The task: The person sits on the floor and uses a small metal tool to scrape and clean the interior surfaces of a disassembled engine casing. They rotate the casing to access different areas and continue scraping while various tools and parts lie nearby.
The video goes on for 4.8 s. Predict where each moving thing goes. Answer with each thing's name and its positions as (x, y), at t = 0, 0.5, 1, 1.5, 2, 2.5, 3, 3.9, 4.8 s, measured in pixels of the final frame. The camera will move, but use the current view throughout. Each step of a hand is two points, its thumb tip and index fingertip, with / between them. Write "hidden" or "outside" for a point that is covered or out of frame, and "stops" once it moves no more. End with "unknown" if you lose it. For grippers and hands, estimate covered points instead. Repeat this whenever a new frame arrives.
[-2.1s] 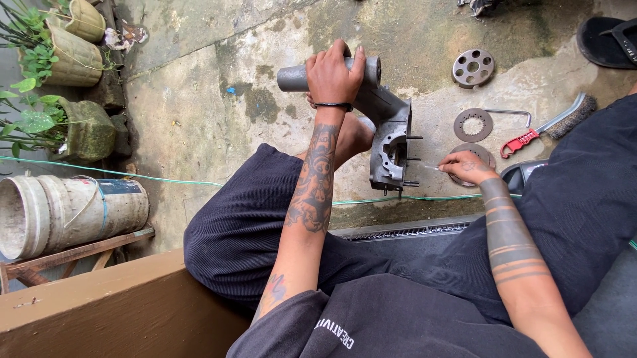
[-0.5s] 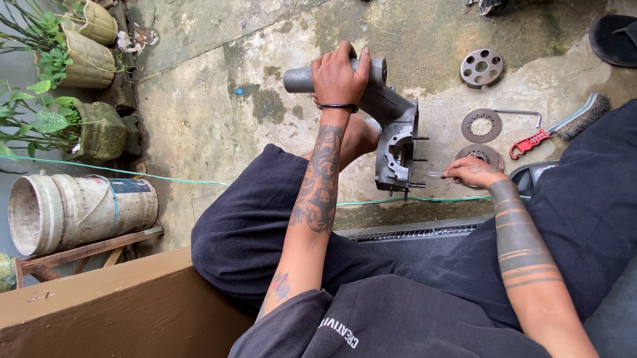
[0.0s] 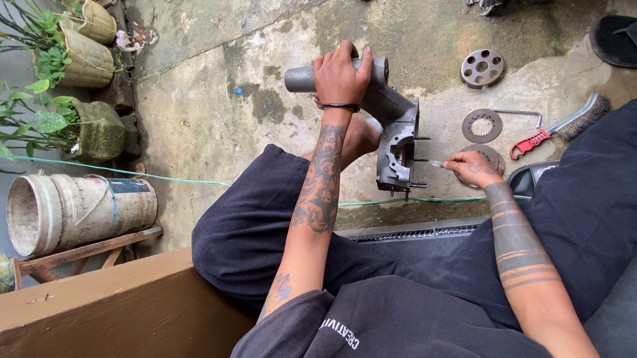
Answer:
gray metal engine casing: (397, 121) (397, 121) (398, 120) (399, 119) (401, 117) (397, 120) (360, 126) stops
small thin metal brush tool: (436, 164) (442, 151) (448, 150) (439, 129) (436, 119) (451, 100) (425, 109) (423, 162) (410, 161)
left hand: (368, 49)/(353, 61) (369, 49)/(354, 61) (369, 48)/(354, 60) (370, 47)/(354, 60) (375, 44)/(359, 56) (367, 50)/(354, 63) (299, 79)/(298, 82) (294, 79)/(297, 86) (299, 75)/(302, 82)
right hand: (442, 164)/(443, 169) (452, 158)/(448, 154) (458, 164)/(458, 160) (450, 144)/(450, 133) (451, 120)/(454, 113) (462, 107)/(461, 103) (435, 118)/(435, 116) (438, 163)/(436, 163) (423, 165)/(416, 163)

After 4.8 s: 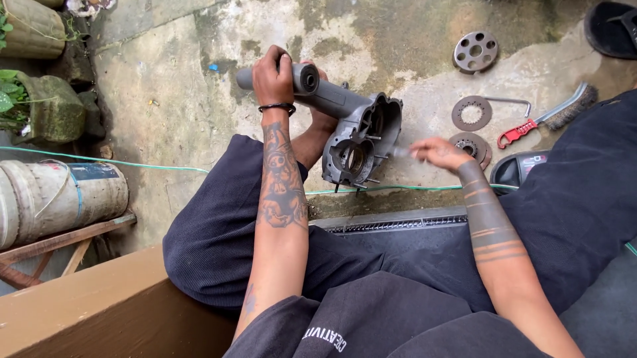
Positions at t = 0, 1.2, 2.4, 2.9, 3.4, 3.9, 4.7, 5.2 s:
gray metal engine casing: (350, 117) (375, 130) (389, 128) (383, 127) (382, 141) (384, 141) (379, 127) (379, 126)
small thin metal brush tool: (400, 152) (418, 169) (416, 170) (406, 178) (408, 182) (417, 163) (420, 159) (421, 176)
left hand: (285, 58)/(287, 66) (343, 49)/(335, 60) (339, 56)/(333, 66) (341, 58)/(336, 69) (346, 73)/(336, 81) (347, 71)/(337, 77) (355, 44)/(344, 55) (355, 45)/(343, 57)
right hand: (413, 157)/(406, 154) (424, 176)/(417, 162) (422, 178)/(423, 184) (417, 182)/(416, 183) (418, 185)/(419, 188) (429, 166)/(426, 163) (428, 163)/(428, 161) (428, 172)/(431, 176)

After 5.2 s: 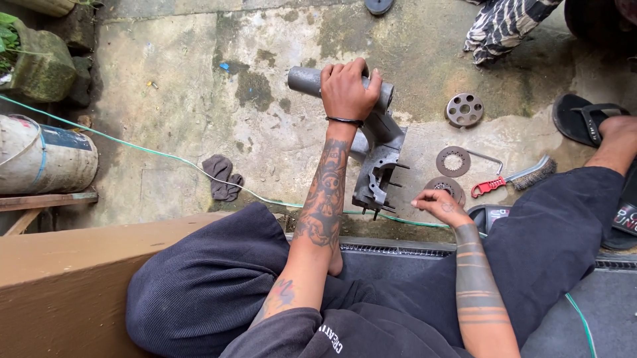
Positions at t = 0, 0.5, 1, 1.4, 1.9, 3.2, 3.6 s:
gray metal engine casing: (382, 147) (381, 145) (382, 147) (382, 144) (381, 146) hidden (393, 141)
small thin metal brush tool: (405, 203) (414, 206) (405, 193) (406, 183) (410, 192) (419, 168) (434, 162)
right hand: (412, 201)/(414, 205) (416, 206)/(419, 210) (412, 193)/(413, 193) (412, 188)/(413, 188) (416, 194)/(419, 193) (432, 174)/(435, 171) (445, 168)/(447, 166)

